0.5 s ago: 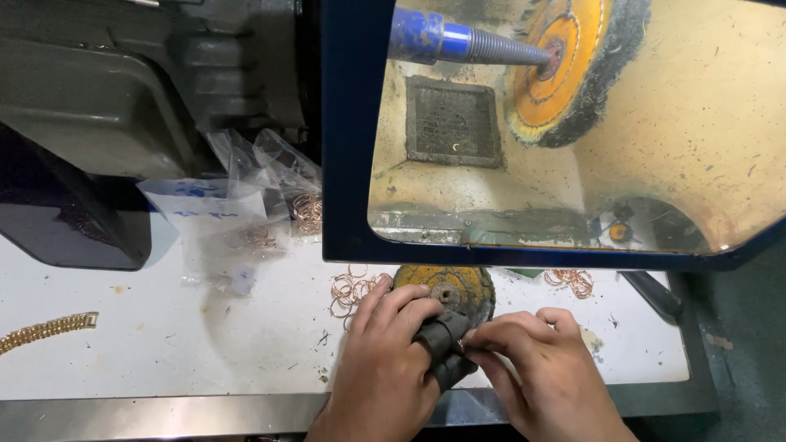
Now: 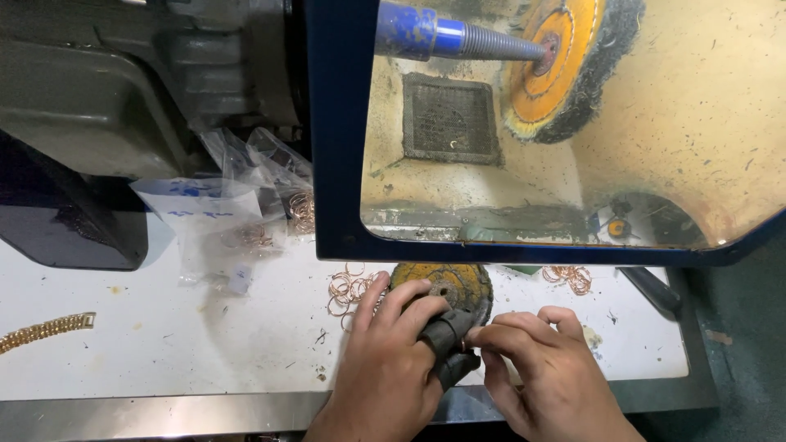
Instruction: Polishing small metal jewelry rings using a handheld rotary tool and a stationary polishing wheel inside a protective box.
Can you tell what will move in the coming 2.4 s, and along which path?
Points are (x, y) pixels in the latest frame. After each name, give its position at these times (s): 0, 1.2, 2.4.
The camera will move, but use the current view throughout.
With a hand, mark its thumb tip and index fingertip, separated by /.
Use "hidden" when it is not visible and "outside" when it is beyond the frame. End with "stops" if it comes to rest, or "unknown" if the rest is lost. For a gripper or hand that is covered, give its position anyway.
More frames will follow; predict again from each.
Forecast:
left hand: (432, 370)/(437, 353) (443, 365)/(443, 341) (448, 366)/(445, 339)
right hand: (492, 355)/(476, 334) (506, 347)/(478, 343) (508, 342)/(470, 342)

